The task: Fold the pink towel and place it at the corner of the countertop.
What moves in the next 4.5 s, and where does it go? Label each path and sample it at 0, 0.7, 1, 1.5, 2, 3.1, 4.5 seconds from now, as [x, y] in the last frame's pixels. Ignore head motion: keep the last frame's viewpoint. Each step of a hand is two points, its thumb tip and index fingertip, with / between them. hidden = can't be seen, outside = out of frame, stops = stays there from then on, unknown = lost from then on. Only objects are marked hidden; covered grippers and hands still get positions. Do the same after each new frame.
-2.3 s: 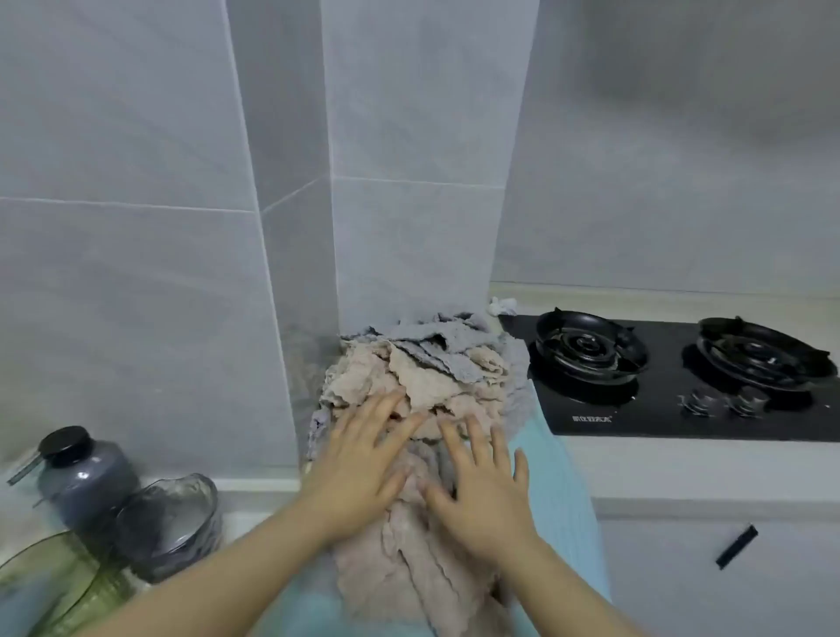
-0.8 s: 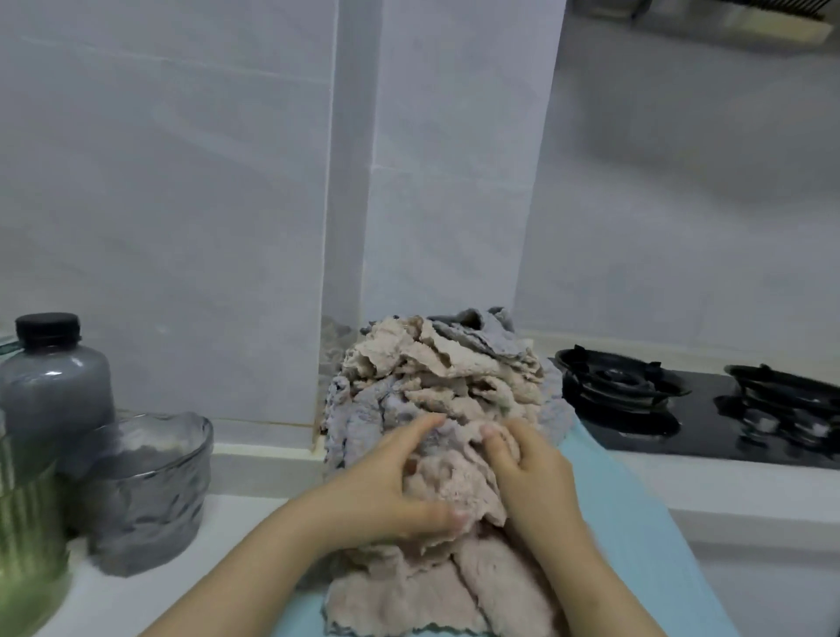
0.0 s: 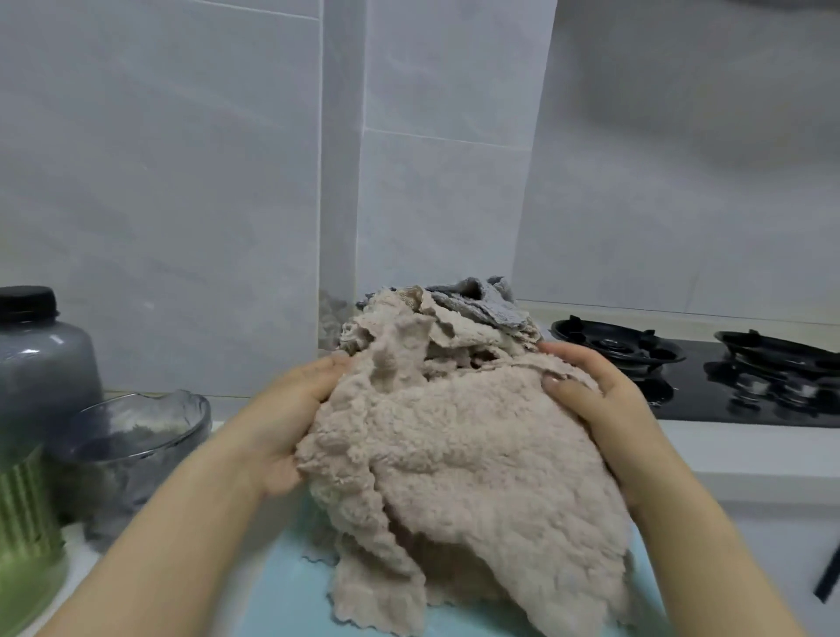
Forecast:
pink towel: [466, 466] [471, 491] [470, 493] [474, 454] [470, 449] [484, 594] [450, 602]
left hand: [378, 380]/[390, 370] [375, 397]/[383, 386] [451, 392]/[454, 343] [383, 342]/[371, 324] [394, 557]/[403, 525] [312, 629]/[317, 605] [316, 497]/[291, 512]
right hand: [530, 379]/[531, 348] [560, 399]/[541, 390] [551, 405]/[532, 392] [561, 393]/[581, 358] [439, 504]/[436, 496] outside [592, 531]/[613, 534]

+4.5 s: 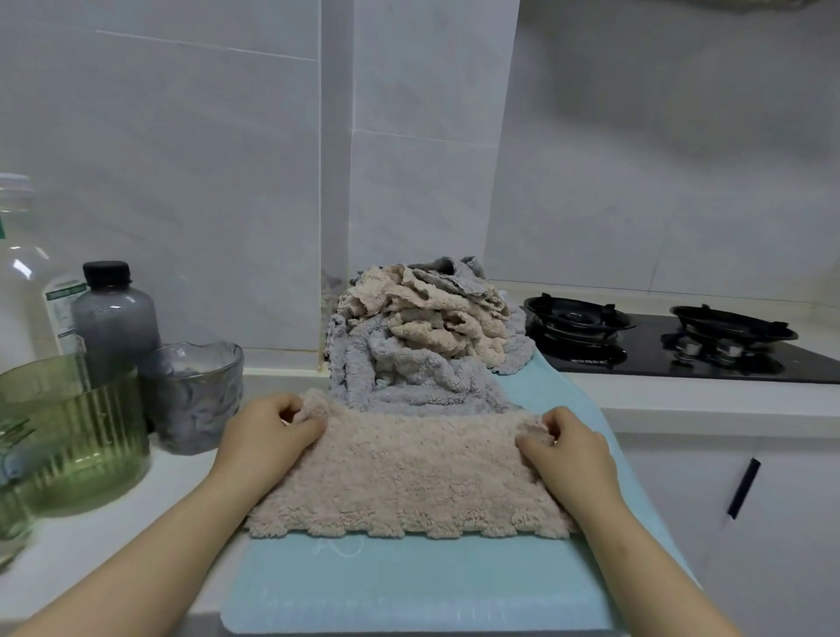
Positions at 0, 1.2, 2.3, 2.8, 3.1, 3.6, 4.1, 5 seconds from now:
pink towel: [417, 473] [430, 435] [451, 436] [451, 436] [391, 428] [377, 426] [377, 436] [375, 429]
left hand: [323, 413]/[305, 425] [340, 367]/[337, 379] [437, 418]/[435, 367] [432, 448]/[431, 408] [313, 324]/[332, 343] [342, 389]/[352, 376] [365, 407]/[361, 378] [357, 421]/[349, 401]
right hand: [524, 437]/[538, 437] [536, 376]/[534, 386] [524, 400]/[535, 384] [532, 406]/[525, 384] [439, 346]/[425, 330] [425, 370]/[418, 364] [382, 410]/[393, 375] [388, 422]/[419, 375]

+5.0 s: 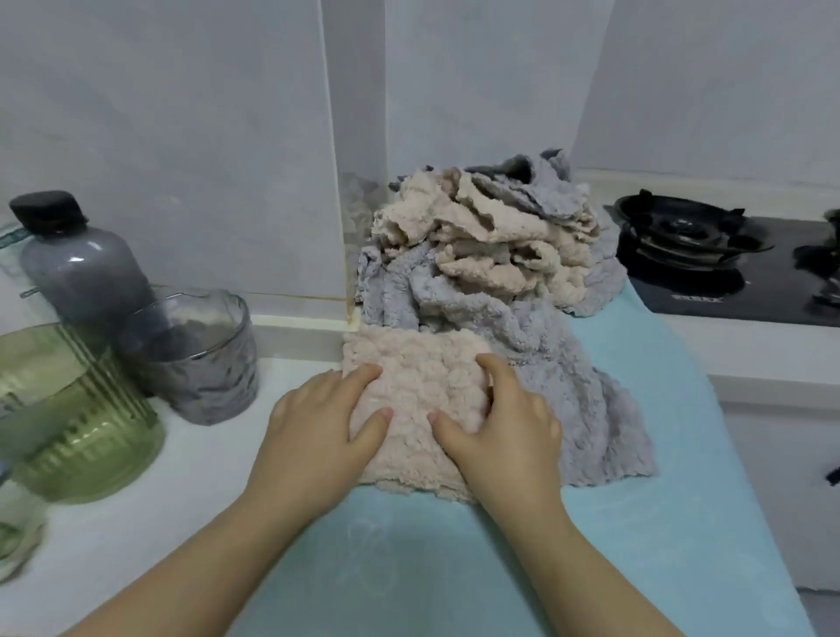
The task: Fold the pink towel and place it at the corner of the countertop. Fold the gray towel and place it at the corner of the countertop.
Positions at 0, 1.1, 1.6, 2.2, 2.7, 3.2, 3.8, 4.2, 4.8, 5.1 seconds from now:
pink towel: [413, 410] outside outside outside outside outside outside outside hidden hidden
left hand: [390, 409]/[384, 363] [734, 334]/[667, 291] outside outside outside outside outside outside outside outside
right hand: [430, 403]/[473, 339] outside outside outside outside outside outside outside outside outside

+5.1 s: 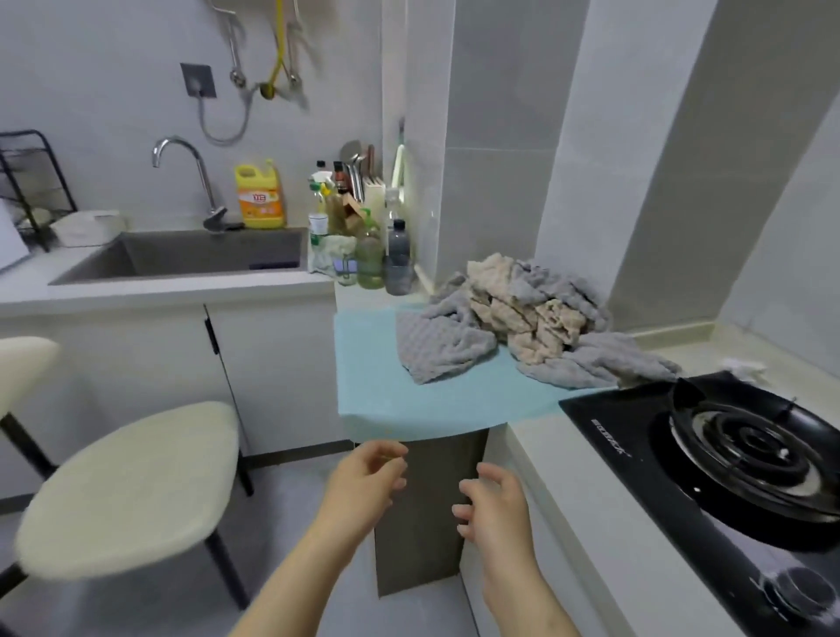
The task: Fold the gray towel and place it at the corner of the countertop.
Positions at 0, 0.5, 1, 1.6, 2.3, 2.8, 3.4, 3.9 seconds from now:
gray towel: [444, 341] [444, 341] [455, 345] [454, 353] [456, 348] [431, 357] [449, 383] [445, 374]
left hand: [398, 458]/[409, 451] [388, 337]/[397, 334] [405, 320]/[420, 321] [414, 325]/[417, 329] [413, 322]/[410, 321] [402, 320]/[400, 324] [448, 315]/[464, 302] [441, 307]/[447, 303]
right hand: [466, 483]/[473, 461] [426, 357]/[436, 345] [397, 339]/[410, 350] [412, 339]/[423, 351] [433, 345]/[442, 351] [420, 345]/[418, 351] [458, 346]/[477, 336] [460, 339]/[455, 326]

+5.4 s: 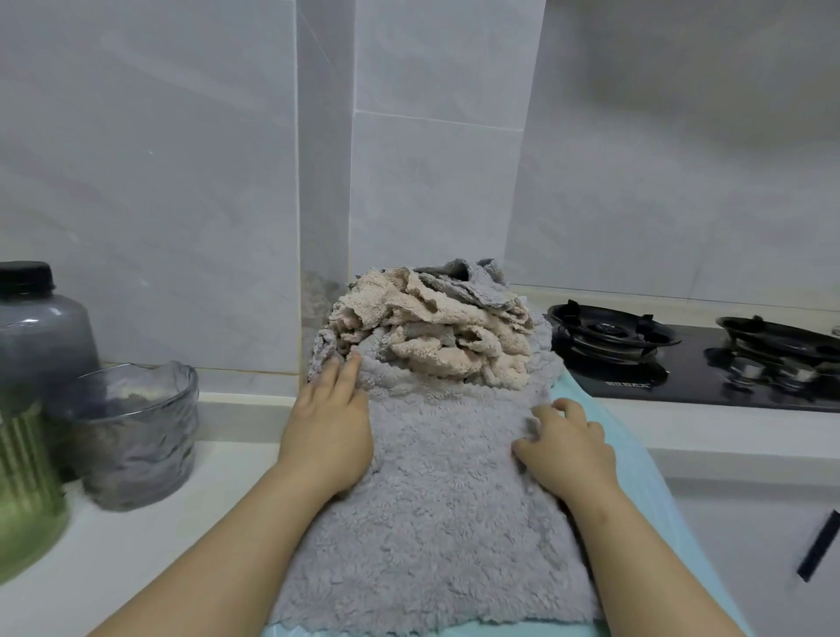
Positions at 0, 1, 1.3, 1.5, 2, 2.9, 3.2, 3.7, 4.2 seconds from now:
gray towel: [444, 499] [472, 516] [473, 508] [483, 512] [484, 547] outside [474, 575] [461, 503] [457, 508]
left hand: [361, 404]/[363, 369] outside/[391, 519] [366, 567]/[347, 553] [355, 545]/[340, 571] [337, 598]/[359, 578] outside [315, 481]/[311, 485] [336, 412]/[327, 419] [345, 430]/[340, 415]
right hand: [522, 438]/[532, 411] [604, 609]/[569, 575] [613, 567]/[601, 580] [640, 576]/[638, 585] [692, 620]/[621, 541] outside [681, 533]/[671, 551] [600, 438]/[588, 446] [574, 462]/[581, 455]

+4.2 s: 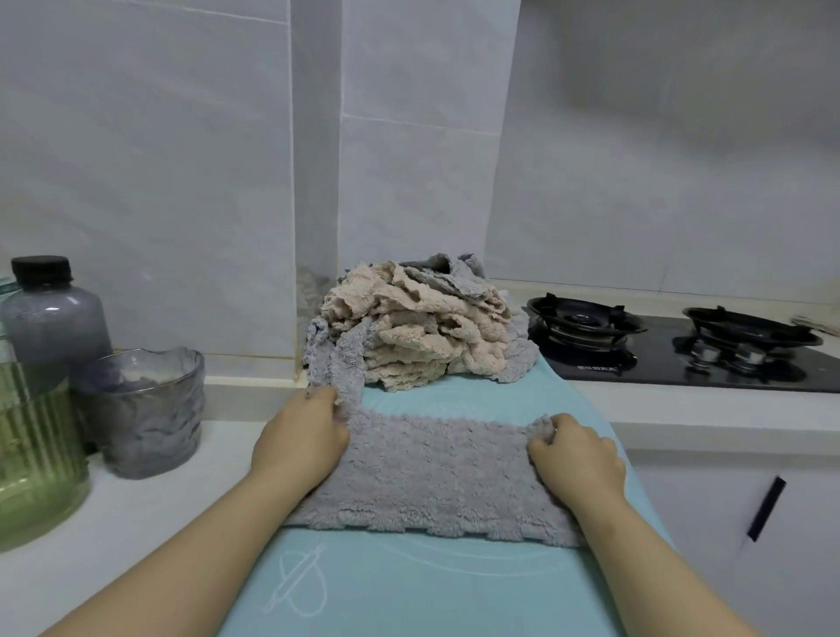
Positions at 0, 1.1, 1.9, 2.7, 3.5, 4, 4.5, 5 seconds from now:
gray towel: [440, 475] [434, 468] [450, 464] [362, 452] stops
left hand: [338, 408]/[333, 396] [347, 390]/[334, 376] [436, 479]/[429, 432] [307, 427]/[323, 418] [319, 403]/[329, 385] [333, 387]/[342, 385] [351, 450]/[352, 409] [342, 436]/[307, 404]
right hand: [542, 432]/[550, 427] [544, 413]/[554, 374] [544, 443]/[553, 415] [369, 386]/[373, 381] [408, 407]/[410, 399] [417, 411]/[408, 377] [396, 441]/[383, 404] [398, 439]/[421, 393]

